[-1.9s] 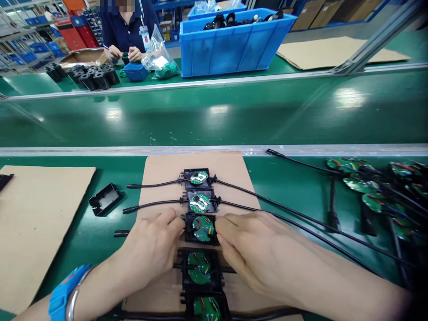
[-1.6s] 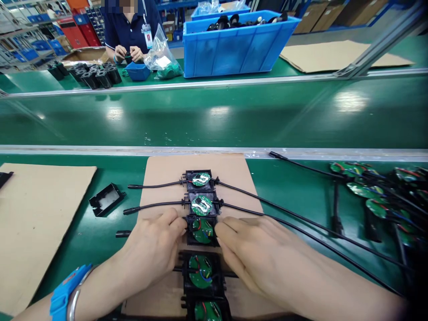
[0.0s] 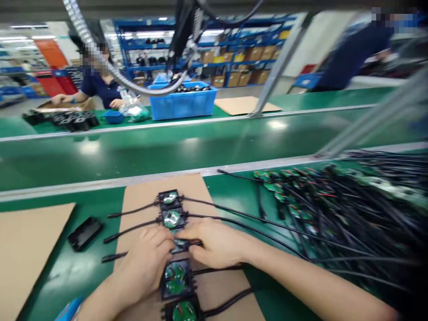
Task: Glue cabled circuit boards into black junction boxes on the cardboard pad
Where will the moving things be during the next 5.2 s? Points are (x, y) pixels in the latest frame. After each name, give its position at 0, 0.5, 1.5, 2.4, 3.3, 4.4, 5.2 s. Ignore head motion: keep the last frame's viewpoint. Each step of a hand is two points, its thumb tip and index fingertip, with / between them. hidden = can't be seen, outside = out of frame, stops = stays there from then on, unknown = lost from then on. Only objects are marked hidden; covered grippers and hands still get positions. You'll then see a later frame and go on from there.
left hand: (167, 251)/(175, 253) (165, 259)/(177, 252) (163, 267)/(182, 244) (153, 222)/(156, 224) (150, 226)/(155, 226) (165, 229)/(169, 229) (160, 231)/(178, 219)
right hand: (191, 249)/(181, 247) (191, 237)/(194, 246) (192, 234)/(192, 245) (189, 217)/(188, 224) (181, 222)/(178, 225) (189, 223)/(189, 224) (187, 217)/(188, 220)

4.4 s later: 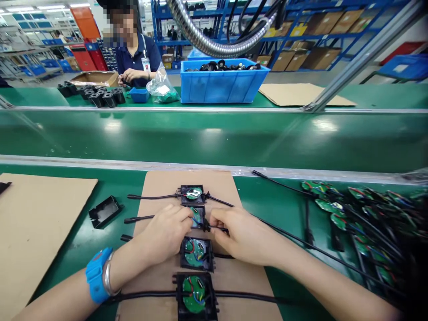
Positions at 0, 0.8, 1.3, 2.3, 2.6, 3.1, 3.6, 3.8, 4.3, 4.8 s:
black junction box with cabled circuit board: (193, 193) (193, 193) (193, 193) (194, 193) (194, 194) (192, 194) (192, 201) stops
left hand: (187, 227)/(191, 228) (182, 228)/(202, 219) (182, 229)/(203, 220) (170, 191)/(173, 193) (177, 191)/(177, 193) (175, 194)/(178, 195) (175, 204)/(177, 204) (174, 203)/(176, 203) (172, 205)/(180, 197) (182, 203)/(189, 197)
right hand: (218, 229)/(217, 230) (213, 219)/(212, 222) (213, 215)/(209, 217) (219, 196)/(215, 200) (210, 191)/(208, 194) (204, 199)/(193, 197) (205, 207)/(194, 206) (206, 207)/(196, 205) (205, 208)/(195, 207) (216, 210)/(196, 198)

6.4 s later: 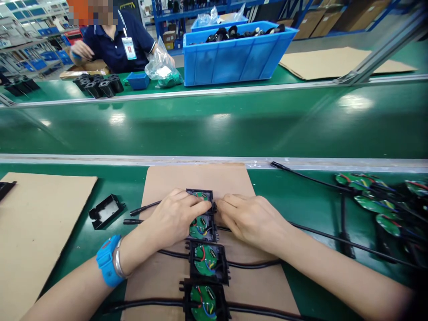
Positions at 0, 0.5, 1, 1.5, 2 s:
black junction box with cabled circuit board: (201, 201) (201, 201) (203, 202) (202, 202) (190, 198)
left hand: (189, 212)/(208, 207) (190, 212)/(207, 206) (192, 210)/(211, 204) (186, 204)/(207, 200) (178, 199)/(181, 201)
right hand: (223, 208)/(221, 212) (222, 204)/(222, 208) (218, 204)/(219, 205) (220, 201)/(215, 202) (183, 211)/(189, 205)

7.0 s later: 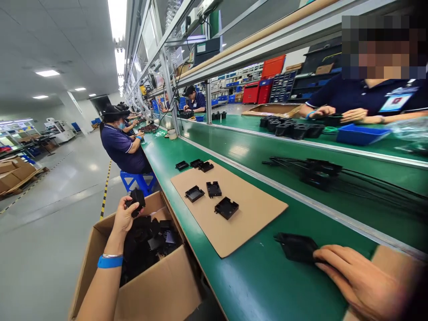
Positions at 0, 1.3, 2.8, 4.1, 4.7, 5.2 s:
empty black junction box: (136, 202) outside hidden hidden hidden hidden
left hand: (140, 204)/(131, 201) outside (247, 224)/(239, 222) unknown

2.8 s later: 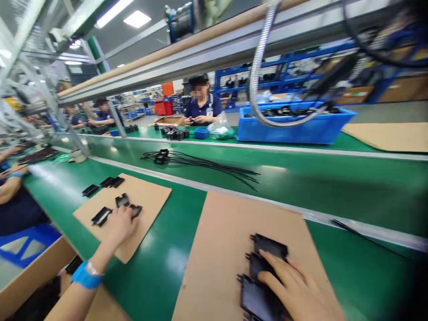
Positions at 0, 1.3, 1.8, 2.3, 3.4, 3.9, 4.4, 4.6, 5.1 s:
empty black junction box: (257, 300) hidden hidden hidden (252, 290) stops
empty black junction box: (263, 267) hidden hidden hidden hidden (256, 260) stops
empty black junction box: (270, 248) hidden hidden hidden hidden (258, 234) stops
round green circuit board with cables: hidden hidden hidden hidden hidden hidden (304, 261) (310, 261) (265, 212)
round green circuit board with cables: hidden hidden hidden hidden hidden hidden (266, 273) (263, 283) (263, 283)
round green circuit board with cables: hidden hidden hidden hidden hidden hidden (270, 312) (267, 320) (267, 320)
bunch of cabled green circuit boards: hidden hidden hidden hidden (333, 243) (242, 197) outside (285, 317) hidden

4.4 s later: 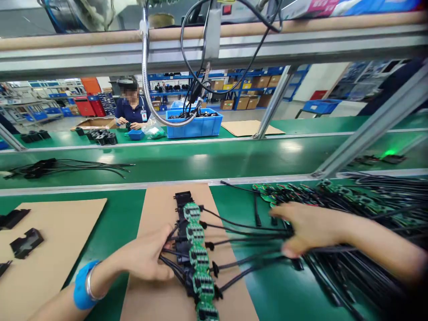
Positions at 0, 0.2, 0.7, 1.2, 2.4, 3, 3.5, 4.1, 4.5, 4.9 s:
round green circuit board with cables: (192, 212) (193, 211) (183, 190) (181, 181) stops
round green circuit board with cables: (195, 234) (194, 242) (194, 242) (191, 241) (186, 204) stops
round green circuit board with cables: (199, 259) (197, 266) (197, 266) (197, 266) (195, 259) (193, 240) (189, 230) (189, 225) stops
round green circuit board with cables: (203, 285) (201, 293) (201, 293) (201, 293) (201, 293) hidden hidden hidden (204, 320) (196, 305)
left hand: (167, 275)/(177, 239) (178, 242)/(172, 241) (166, 201)/(164, 205) (175, 230)/(176, 229) (169, 250)/(178, 247) (165, 234)/(170, 235) (163, 226)/(167, 224) (164, 225)/(166, 228) (171, 274)/(174, 276) (167, 263)/(173, 259)
right hand: (263, 220)/(266, 209) (197, 215)/(194, 215) (194, 193)/(194, 195) (194, 239)/(195, 231) (197, 257)/(200, 245) (212, 231)/(208, 234) (210, 230)/(208, 233) (209, 220)/(209, 226) (206, 305)/(200, 279) (211, 304)/(207, 280)

